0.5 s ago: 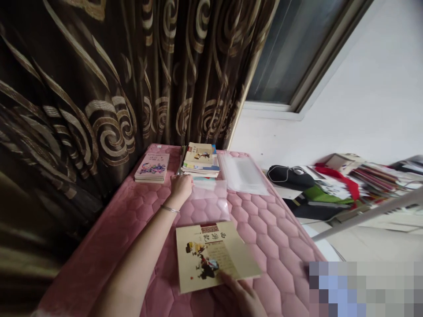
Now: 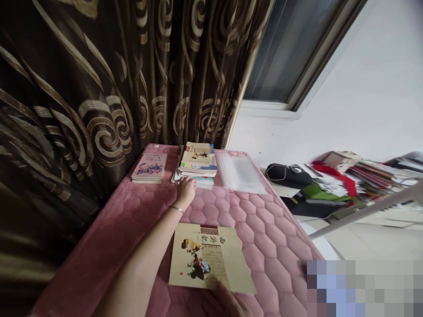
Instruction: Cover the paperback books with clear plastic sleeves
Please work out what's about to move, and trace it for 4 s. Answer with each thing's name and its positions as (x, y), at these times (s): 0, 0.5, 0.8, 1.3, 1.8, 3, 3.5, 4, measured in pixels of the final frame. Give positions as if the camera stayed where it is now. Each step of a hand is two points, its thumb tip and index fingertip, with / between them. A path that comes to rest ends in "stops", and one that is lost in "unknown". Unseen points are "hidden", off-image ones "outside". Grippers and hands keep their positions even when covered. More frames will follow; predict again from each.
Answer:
yellow illustrated paperback book: (210, 255) (208, 256) (207, 256) (208, 256) (207, 256) (207, 245) (210, 244) (210, 243)
clear plastic book sleeve: (204, 207) (206, 212) (206, 212) (206, 212) (206, 212) (207, 203) (206, 197) (210, 199)
left hand: (195, 187)/(196, 184) (183, 226)/(188, 225) (185, 284)/(191, 237) (181, 290)/(189, 236) (188, 265)/(191, 259) (187, 196)/(183, 197) (190, 199)/(189, 192) (190, 203)/(189, 197)

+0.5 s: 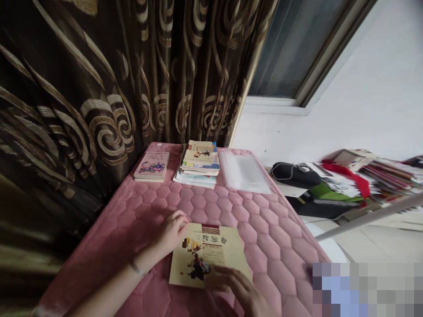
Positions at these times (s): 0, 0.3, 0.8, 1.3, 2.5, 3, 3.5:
yellow illustrated paperback book: (210, 255) (209, 256) (209, 255) (208, 256) (209, 245) (211, 244) (212, 242)
clear plastic book sleeve: (208, 212) (208, 212) (208, 212) (208, 212) (210, 202) (208, 196) (212, 198)
left hand: (184, 225)/(189, 224) (186, 282)/(192, 236) (182, 288)/(191, 235) (189, 264)/(192, 258) (189, 195)/(185, 196) (191, 198)/(190, 191) (191, 202)/(190, 196)
right hand: (218, 298)/(211, 273) (227, 289)/(213, 262) (229, 277)/(213, 261) (228, 268)/(218, 266) (190, 226)/(188, 214) (192, 224)/(187, 213) (194, 222)/(189, 211)

